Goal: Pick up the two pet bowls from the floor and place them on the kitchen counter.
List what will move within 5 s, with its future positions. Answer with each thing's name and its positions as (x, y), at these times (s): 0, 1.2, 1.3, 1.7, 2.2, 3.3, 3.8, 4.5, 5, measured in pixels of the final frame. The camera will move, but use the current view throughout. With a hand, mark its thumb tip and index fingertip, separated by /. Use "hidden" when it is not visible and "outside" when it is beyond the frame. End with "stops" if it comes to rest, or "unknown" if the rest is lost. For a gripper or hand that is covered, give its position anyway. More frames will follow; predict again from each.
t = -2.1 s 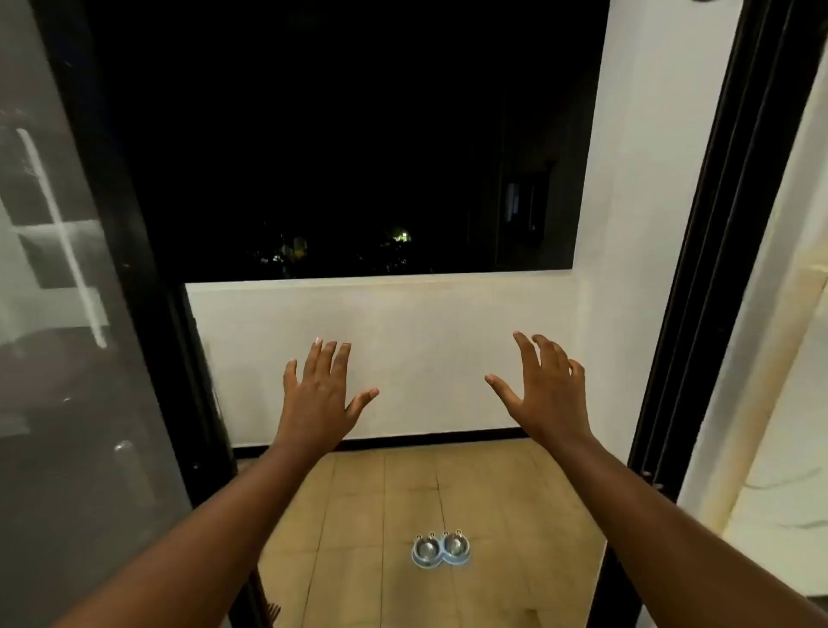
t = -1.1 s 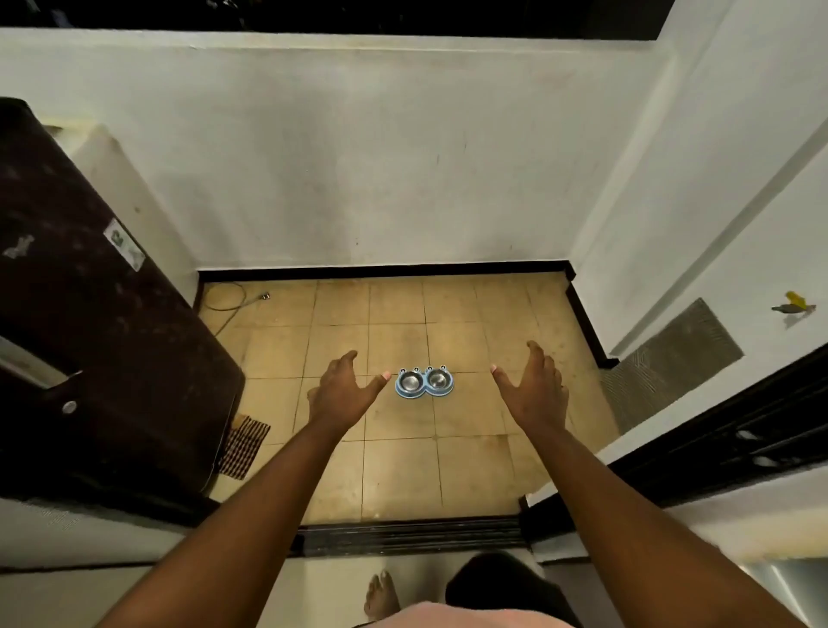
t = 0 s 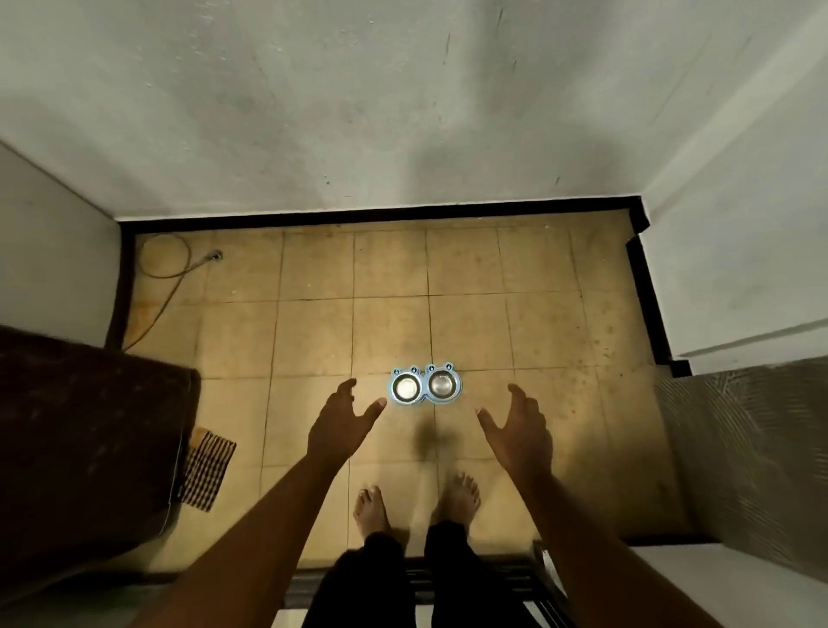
steel pet bowl: (406, 387) (406, 384) (404, 388) (408, 376) (474, 346) outside outside outside outside
steel pet bowl: (442, 385) (441, 382) (441, 385) (461, 386) (559, 394) outside outside hidden outside
left hand: (385, 400)/(353, 382) (401, 389)/(389, 383) (396, 391)/(389, 389) (398, 381)/(396, 380) (449, 343)/(454, 338) outside outside outside outside
right hand: (478, 414)/(512, 393) (448, 385)/(460, 389) (452, 389)/(460, 390) (472, 398)/(476, 398) (563, 421)/(568, 423) outside outside unknown

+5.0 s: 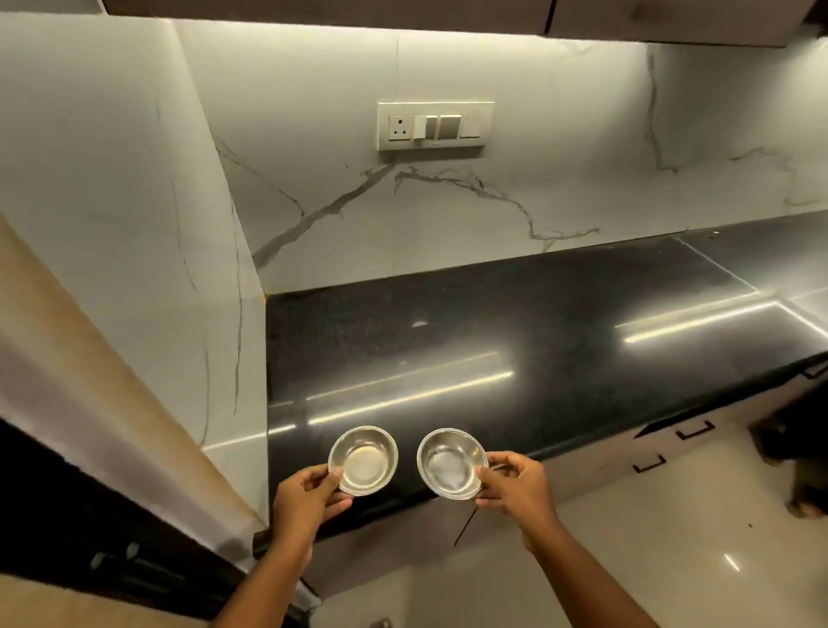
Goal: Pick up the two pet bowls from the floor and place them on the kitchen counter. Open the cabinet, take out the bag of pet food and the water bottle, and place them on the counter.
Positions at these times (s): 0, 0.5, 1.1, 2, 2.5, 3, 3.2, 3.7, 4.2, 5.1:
steel pet bowl: (362, 461) (349, 428) (346, 433) hidden hidden hidden hidden hidden hidden hidden
steel pet bowl: (452, 464) (425, 421) (419, 415) hidden hidden hidden hidden hidden hidden hidden
brown cabinet door with paper sheet: (673, 19) (673, 19) (673, 19) (673, 19) outside outside outside outside outside outside
left hand: (341, 472)/(338, 468) (331, 440)/(328, 436) (315, 445)/(307, 450) (530, 123)/(509, 102) (566, 20)/(565, 25) outside outside/(746, 15) outside outside outside
right hand: (478, 470)/(482, 464) (446, 423)/(448, 416) (442, 391)/(447, 396) (543, 128)/(564, 90) (579, 48)/outside (629, 54)/outside (699, 62)/outside outside outside outside

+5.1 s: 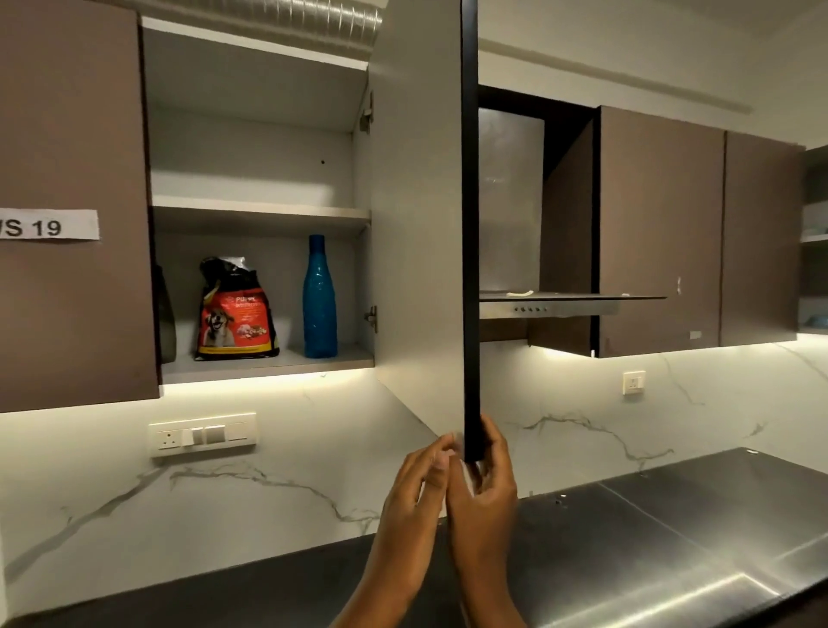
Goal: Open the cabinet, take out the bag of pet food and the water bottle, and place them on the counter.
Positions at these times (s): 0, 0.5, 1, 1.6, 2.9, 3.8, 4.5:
brown cabinet door with paper sheet: (420, 220) (439, 239) stops
red and black pet food bag: (235, 309) (235, 309) (235, 309) (235, 309) (232, 309) (228, 333) outside
left hand: (453, 461)/(453, 436) (342, 472)/(328, 447) (189, 415)/(178, 384) (171, 367)/(153, 338) (229, 332)/(211, 324) (194, 373)/(164, 337) outside
right hand: (449, 446)/(478, 413) (342, 479)/(367, 459) (218, 402)/(248, 381) (197, 352)/(237, 341) (224, 333)/(253, 320) (203, 373)/(248, 339) outside/(176, 610)

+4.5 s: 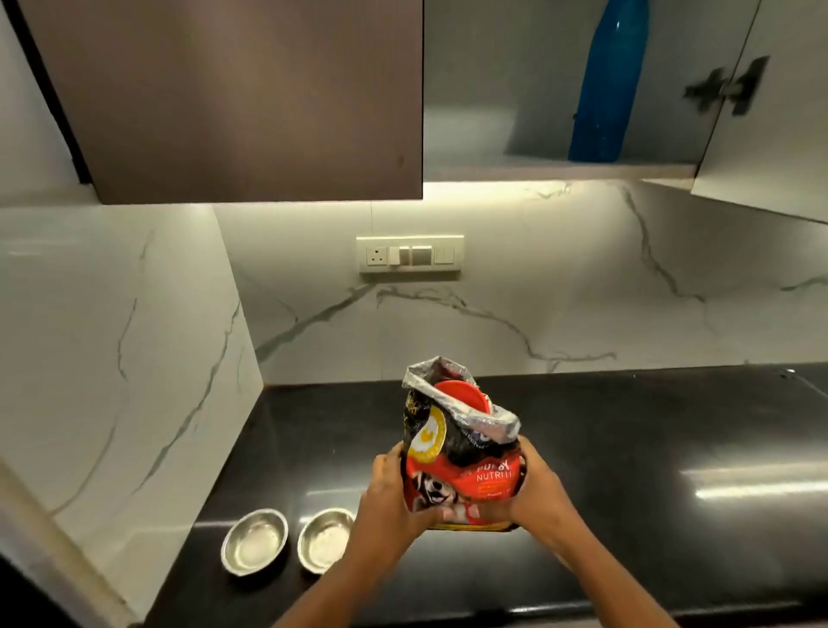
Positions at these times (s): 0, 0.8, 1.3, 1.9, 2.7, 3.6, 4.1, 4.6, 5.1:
red and black pet food bag: (462, 449) (454, 493) (460, 501) stops
blue water bottle: (611, 71) (611, 71) (611, 71) (611, 71) (607, 80) (635, 231) (627, 464) (594, 500) (581, 495)
left hand: (461, 512)/(416, 440) (449, 550)/(414, 496) (371, 518)/(379, 481) (537, 187)/(532, 166) (546, 117)/(527, 105) (578, 326)/(562, 283) (571, 504)/(558, 449) (554, 537)/(543, 496) (546, 546)/(532, 511)
right hand: (461, 512)/(489, 436) (463, 554)/(481, 483) (530, 524)/(513, 466) (602, 191)/(623, 166) (583, 115)/(608, 97) (601, 302)/(632, 258) (595, 522)/(623, 471) (579, 547)/(595, 499) (570, 545)/(584, 507)

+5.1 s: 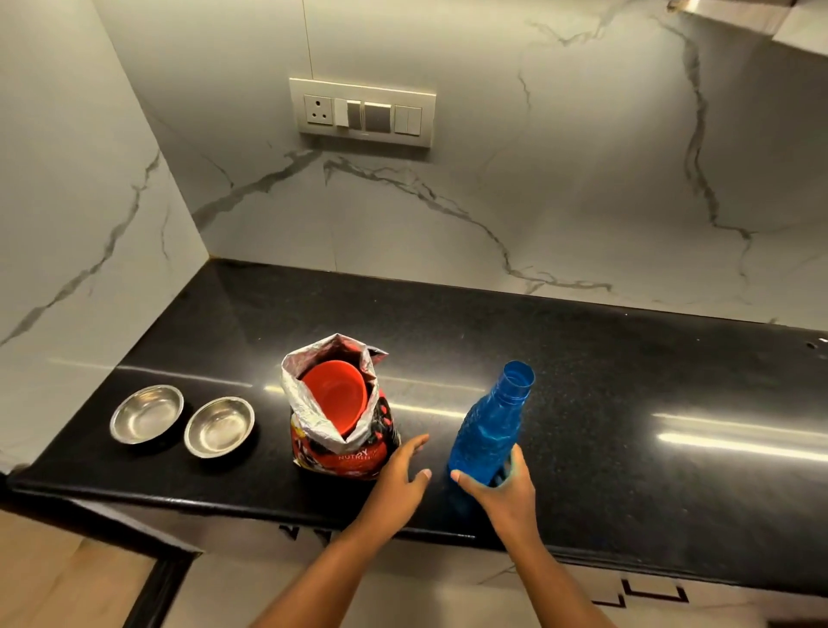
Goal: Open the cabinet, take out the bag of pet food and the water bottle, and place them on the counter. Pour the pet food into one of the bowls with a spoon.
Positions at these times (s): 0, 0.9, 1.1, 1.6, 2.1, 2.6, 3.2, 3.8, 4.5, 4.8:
red plastic scoop bowl: (334, 395) (334, 395) (334, 395) (324, 408) (328, 377) (331, 402) (346, 386) (355, 367) (178, 317) (180, 370)
left hand: (428, 474)/(429, 437) (281, 442)/(298, 439) (275, 391)/(294, 398) (305, 397)/(278, 355) (297, 404)/(292, 353) (291, 404)/(288, 347) (295, 394)/(291, 347) (261, 333)/(280, 329) (82, 354)/(93, 347) (103, 419)/(101, 415)
right hand: (453, 479)/(489, 444) (370, 374)/(375, 366) (346, 371)/(353, 355) (313, 400)/(327, 387) (312, 393)/(322, 355) (319, 394)/(334, 383) (368, 372)/(366, 373) (382, 362)/(373, 359) (173, 310)/(185, 310) (169, 363)/(183, 360)

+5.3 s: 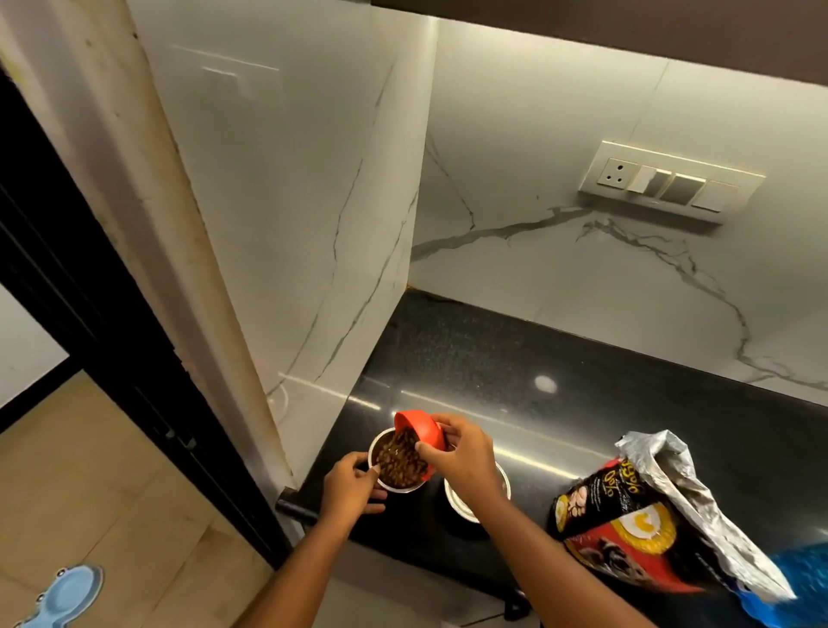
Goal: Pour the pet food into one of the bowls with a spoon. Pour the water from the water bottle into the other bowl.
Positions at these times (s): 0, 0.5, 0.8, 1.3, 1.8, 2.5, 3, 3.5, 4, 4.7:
blue water bottle: (796, 583) (796, 583) (796, 583) (796, 583) (796, 583) (796, 583) (805, 558) (808, 609) outside (565, 610)
red plastic scoop bowl: (420, 438) (412, 430) (441, 413) (609, 402) (698, 495) (685, 503) stops
left hand: (375, 470)/(373, 463) (373, 468)/(370, 461) (376, 451)/(364, 439) (486, 408)/(496, 408) (659, 445)/(667, 439) outside outside outside (595, 611)/(606, 595) (466, 498)/(455, 489)
right hand: (416, 450)/(426, 420) (407, 455)/(416, 414) (461, 411)/(467, 397) (664, 413)/(646, 415) (736, 491)/(731, 482) outside outside outside outside/(750, 625) outside/(568, 552)

